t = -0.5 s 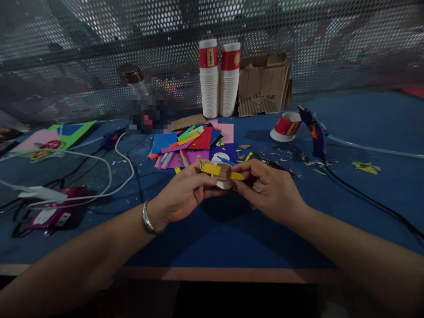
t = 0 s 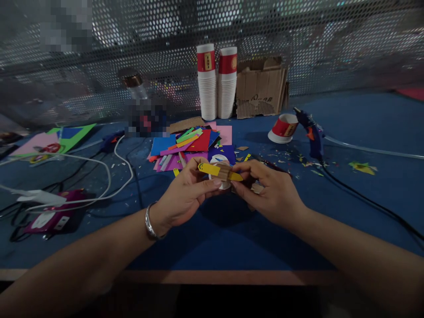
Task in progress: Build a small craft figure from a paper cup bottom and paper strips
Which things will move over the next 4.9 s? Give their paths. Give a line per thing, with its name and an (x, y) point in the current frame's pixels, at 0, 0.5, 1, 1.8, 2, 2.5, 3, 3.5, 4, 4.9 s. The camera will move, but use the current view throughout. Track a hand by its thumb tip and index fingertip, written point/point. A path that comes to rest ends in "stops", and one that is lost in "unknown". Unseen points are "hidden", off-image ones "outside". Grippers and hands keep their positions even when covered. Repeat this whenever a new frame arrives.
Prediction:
white paper cup bottom: (221, 178) (220, 174) (218, 174) (204, 169) (208, 175) (223, 203) (221, 199) (222, 208) (223, 220) (197, 164)
yellow paper strip with cardboard piece: (221, 172) (220, 171) (218, 174) (205, 167) (208, 173) (223, 205) (221, 199) (222, 209) (223, 221) (198, 164)
white paper cup bottom: (219, 161) (219, 161) (219, 161) (219, 161) (219, 161) (219, 161) (219, 161) (209, 171) (214, 188) (219, 190)
blue paper strip: hidden hidden hidden (228, 165) (229, 166) (230, 162) (237, 168) hidden hidden hidden
left hand: (225, 181)/(217, 165) (222, 177)/(213, 159) (222, 176)/(214, 161) (210, 168)/(202, 158) (212, 172)/(206, 163) (231, 200)/(228, 190) (227, 197)/(225, 187) (229, 207)/(228, 195) (229, 223)/(231, 207) (200, 164)/(202, 157)
right hand: (235, 181)/(230, 172) (232, 182)/(230, 170) (235, 175)/(233, 169) (241, 171)/(238, 165) (241, 170)/(240, 165) (239, 170)/(238, 165) (232, 170)/(230, 166) (217, 170)/(219, 172) (218, 171)/(216, 171) (223, 178)/(222, 180)

